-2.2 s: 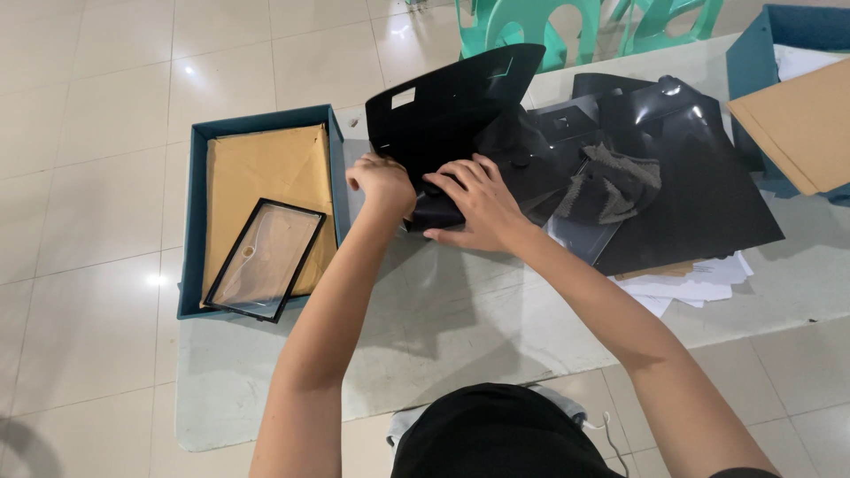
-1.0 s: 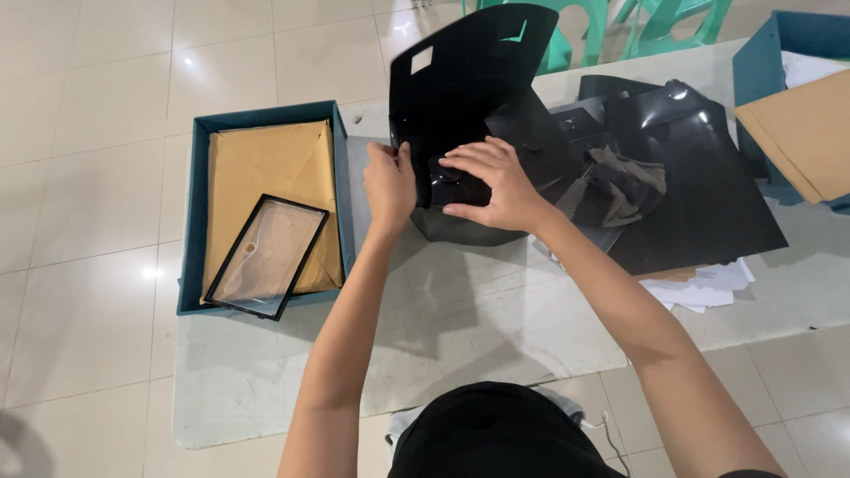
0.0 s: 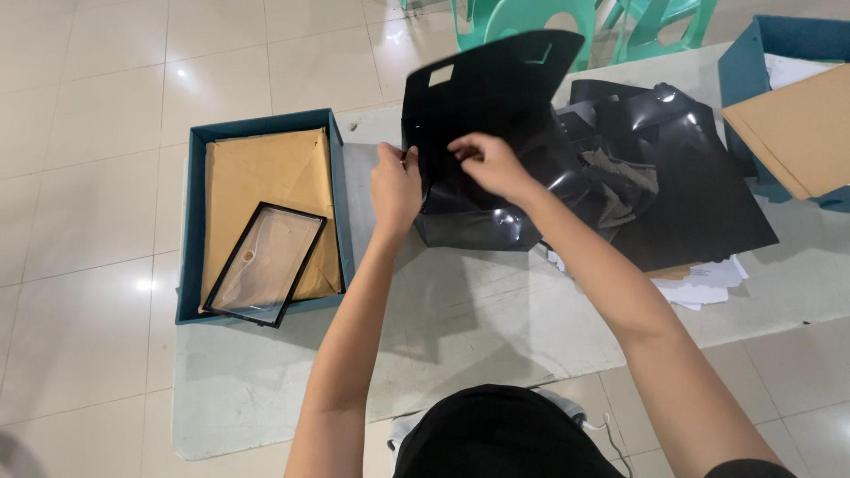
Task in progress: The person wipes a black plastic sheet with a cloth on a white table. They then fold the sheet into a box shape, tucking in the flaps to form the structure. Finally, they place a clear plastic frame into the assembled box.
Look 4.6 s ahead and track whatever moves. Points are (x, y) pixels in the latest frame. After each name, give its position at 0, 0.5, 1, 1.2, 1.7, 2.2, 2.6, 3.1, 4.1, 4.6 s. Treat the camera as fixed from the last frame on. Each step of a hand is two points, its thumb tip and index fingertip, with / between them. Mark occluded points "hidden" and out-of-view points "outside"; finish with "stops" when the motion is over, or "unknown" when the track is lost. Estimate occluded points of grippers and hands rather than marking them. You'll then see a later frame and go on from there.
black plastic folding box: (489, 153) (483, 150) (487, 169) (494, 176) (523, 176) (530, 180) (521, 180) (522, 182) (515, 180) (525, 165)
left hand: (412, 147)/(401, 159) (410, 143)/(397, 155) (419, 142)/(406, 152) (429, 153)/(419, 153) (474, 178)/(434, 142) (462, 171)/(443, 139) (453, 177)/(446, 163) (472, 190)/(459, 159) (457, 169)/(460, 160) (457, 170)/(460, 163)
right hand: (466, 163)/(454, 145) (454, 173)/(452, 146) (460, 157)/(457, 149) (465, 163)/(463, 151) (471, 159)/(470, 138) (485, 155)/(482, 132) (479, 148)/(476, 130) (482, 142)/(476, 134) (480, 144)/(479, 128) (562, 113)/(565, 95)

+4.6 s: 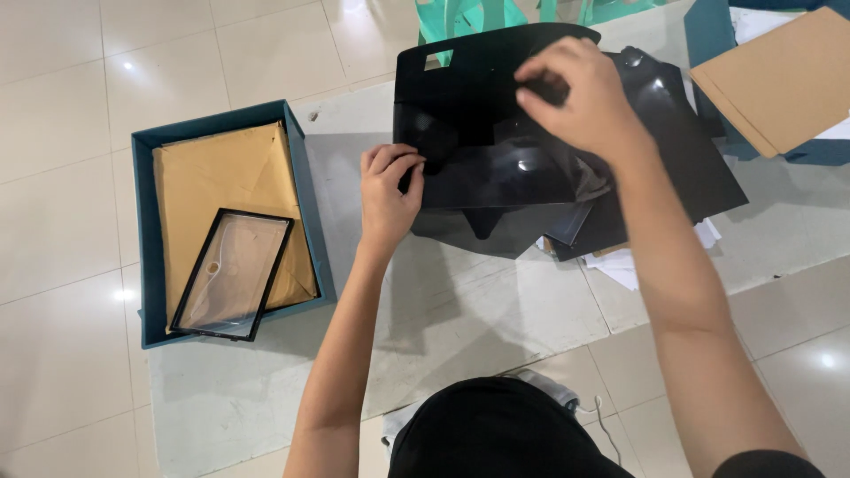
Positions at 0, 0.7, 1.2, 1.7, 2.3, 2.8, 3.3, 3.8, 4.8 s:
black plastic folding box: (489, 157) (484, 152) (475, 178) (475, 169) (473, 170) (480, 167) (479, 173) (468, 164) (466, 163)
left hand: (418, 167)/(420, 159) (414, 166)/(416, 158) (413, 170)/(414, 159) (416, 181)/(413, 168) (415, 181)/(410, 170) (411, 163)/(412, 141) (443, 172)/(436, 147) (517, 174)/(518, 143) (518, 161)/(515, 146)
right hand: (522, 98)/(524, 78) (521, 134)/(522, 107) (444, 140)/(437, 130) (442, 168)/(446, 168) (437, 174)/(436, 163) (438, 183)/(436, 175) (546, 182)/(535, 141) (544, 184)/(546, 161) (536, 187)/(532, 168)

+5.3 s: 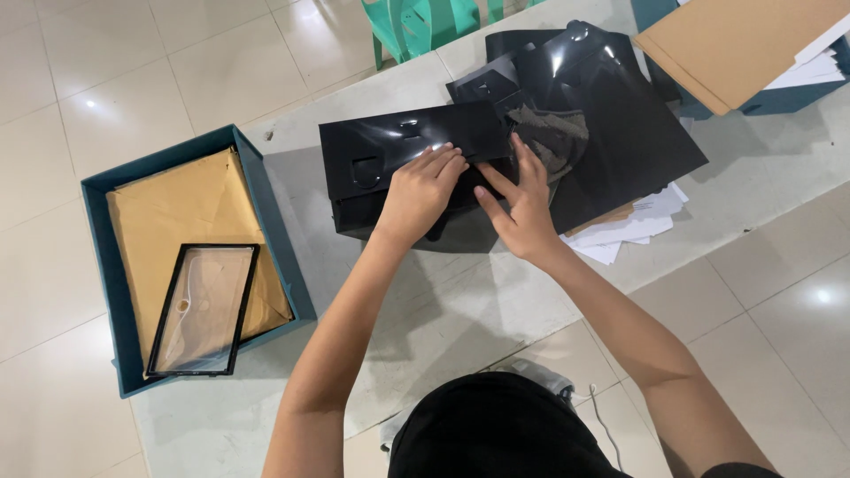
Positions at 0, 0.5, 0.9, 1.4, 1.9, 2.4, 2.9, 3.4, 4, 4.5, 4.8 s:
black plastic folding box: (416, 170) (422, 170) (422, 171) (421, 173) (416, 170) (416, 170) (362, 79) (352, 139) (368, 188) (388, 207) (391, 229)
left hand: (461, 172)/(458, 159) (469, 171)/(467, 160) (471, 178)/(468, 169) (470, 172)/(467, 165) (477, 180)/(469, 156) (344, 172)/(329, 149) (262, 185)/(254, 141) (330, 250)/(300, 234) (364, 282)/(332, 263) (384, 287)/(304, 213) (395, 244)/(297, 213)
right hand: (478, 193)/(478, 165) (484, 169)/(506, 144) (487, 164)/(508, 152) (489, 167)/(503, 160) (502, 163)/(516, 143) (492, 151)/(478, 141) (475, 161)/(499, 91) (468, 235)/(453, 214) (472, 258)/(472, 249) (453, 150)/(450, 119) (449, 176)/(414, 170)

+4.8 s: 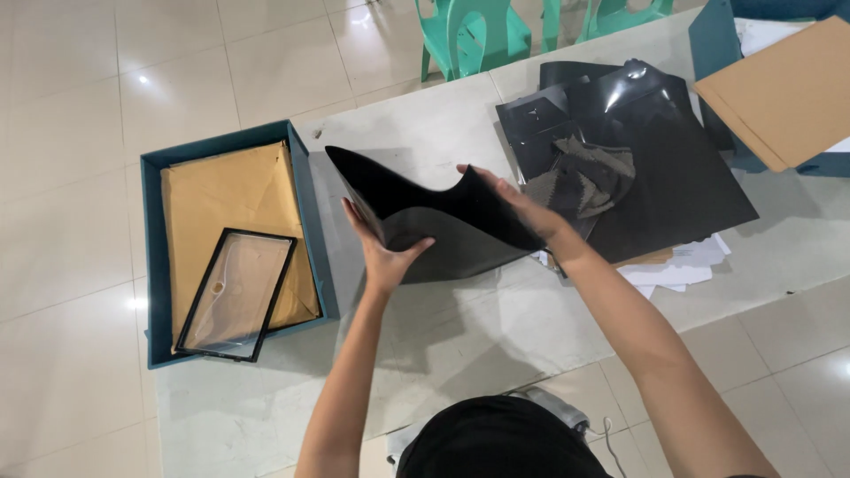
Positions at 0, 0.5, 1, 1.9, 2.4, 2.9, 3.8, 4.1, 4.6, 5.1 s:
black plastic folding box: (432, 226) (435, 220) (434, 201) (460, 255) (448, 197) (459, 253) (476, 286) (479, 283) (445, 264) (456, 246)
left hand: (432, 242)/(343, 201) (407, 225)/(365, 206) (352, 228)/(348, 192) (366, 225)/(373, 216) (383, 194)/(391, 185) (389, 205)/(400, 195) (401, 232)/(413, 219) (399, 224)/(410, 210) (362, 206)/(371, 198) (373, 217)/(381, 202)
right hand: (499, 180)/(461, 171) (460, 217)/(442, 195) (511, 204)/(513, 164) (536, 199)/(517, 178) (427, 252)/(412, 236) (391, 244)/(387, 242) (398, 253)/(389, 246) (409, 249)/(399, 241) (490, 248)/(478, 227) (520, 227)/(509, 214)

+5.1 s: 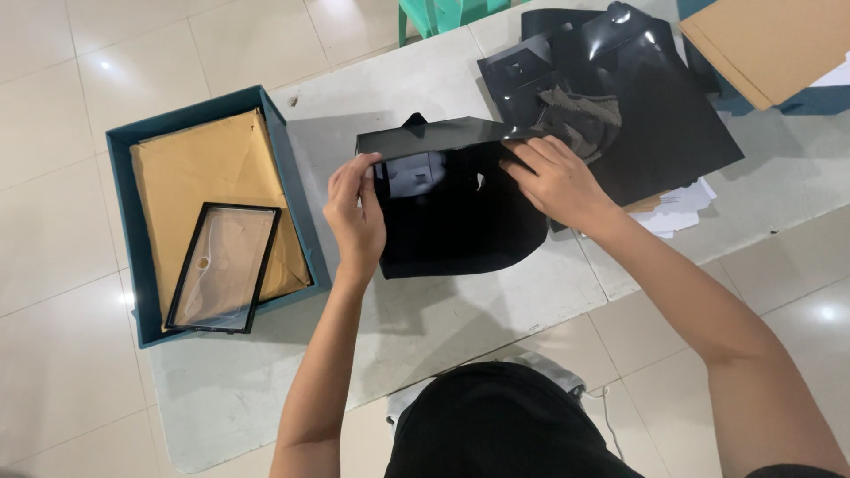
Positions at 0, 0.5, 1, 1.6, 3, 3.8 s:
black plastic folding box: (454, 202) (456, 201) (461, 199) (461, 201) (418, 216) (421, 198)
left hand: (367, 174)/(375, 158) (368, 186)/(375, 169) (378, 195)/(384, 176) (373, 203)/(378, 186) (317, 162)/(330, 156) (417, 261)/(374, 240)
right hand: (519, 180)/(507, 167) (517, 180)/(506, 173) (492, 226)/(493, 214) (491, 240)/(487, 230) (503, 191)/(499, 137) (466, 254)/(469, 217)

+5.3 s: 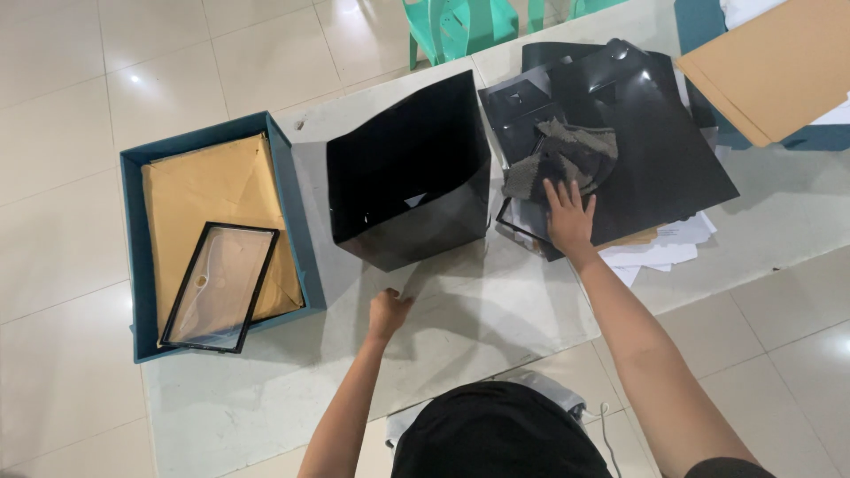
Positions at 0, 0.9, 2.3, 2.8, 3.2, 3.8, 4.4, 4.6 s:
gray cloth: (564, 159) (573, 160) (527, 191) (577, 128) (529, 231) (527, 215) (492, 317) (586, 269)
clear pouch with black frame: (529, 219) (527, 196) (644, 210) (648, 249) (622, 250) (487, 437) (500, 362) (539, 405)
left hand: (411, 296)/(393, 290) (482, 230)/(466, 238) (536, 242)/(516, 207) (526, 260)/(508, 224) (514, 271)/(498, 232) (454, 331)/(452, 279) (457, 292)/(466, 257) (488, 313)/(501, 270)
right hand: (551, 215)/(546, 182) (609, 168)/(604, 165) (541, 223)/(532, 190) (596, 138)/(593, 128) (509, 244)/(529, 193) (550, 182)/(548, 186) (469, 327)/(487, 290) (564, 253)/(608, 232)

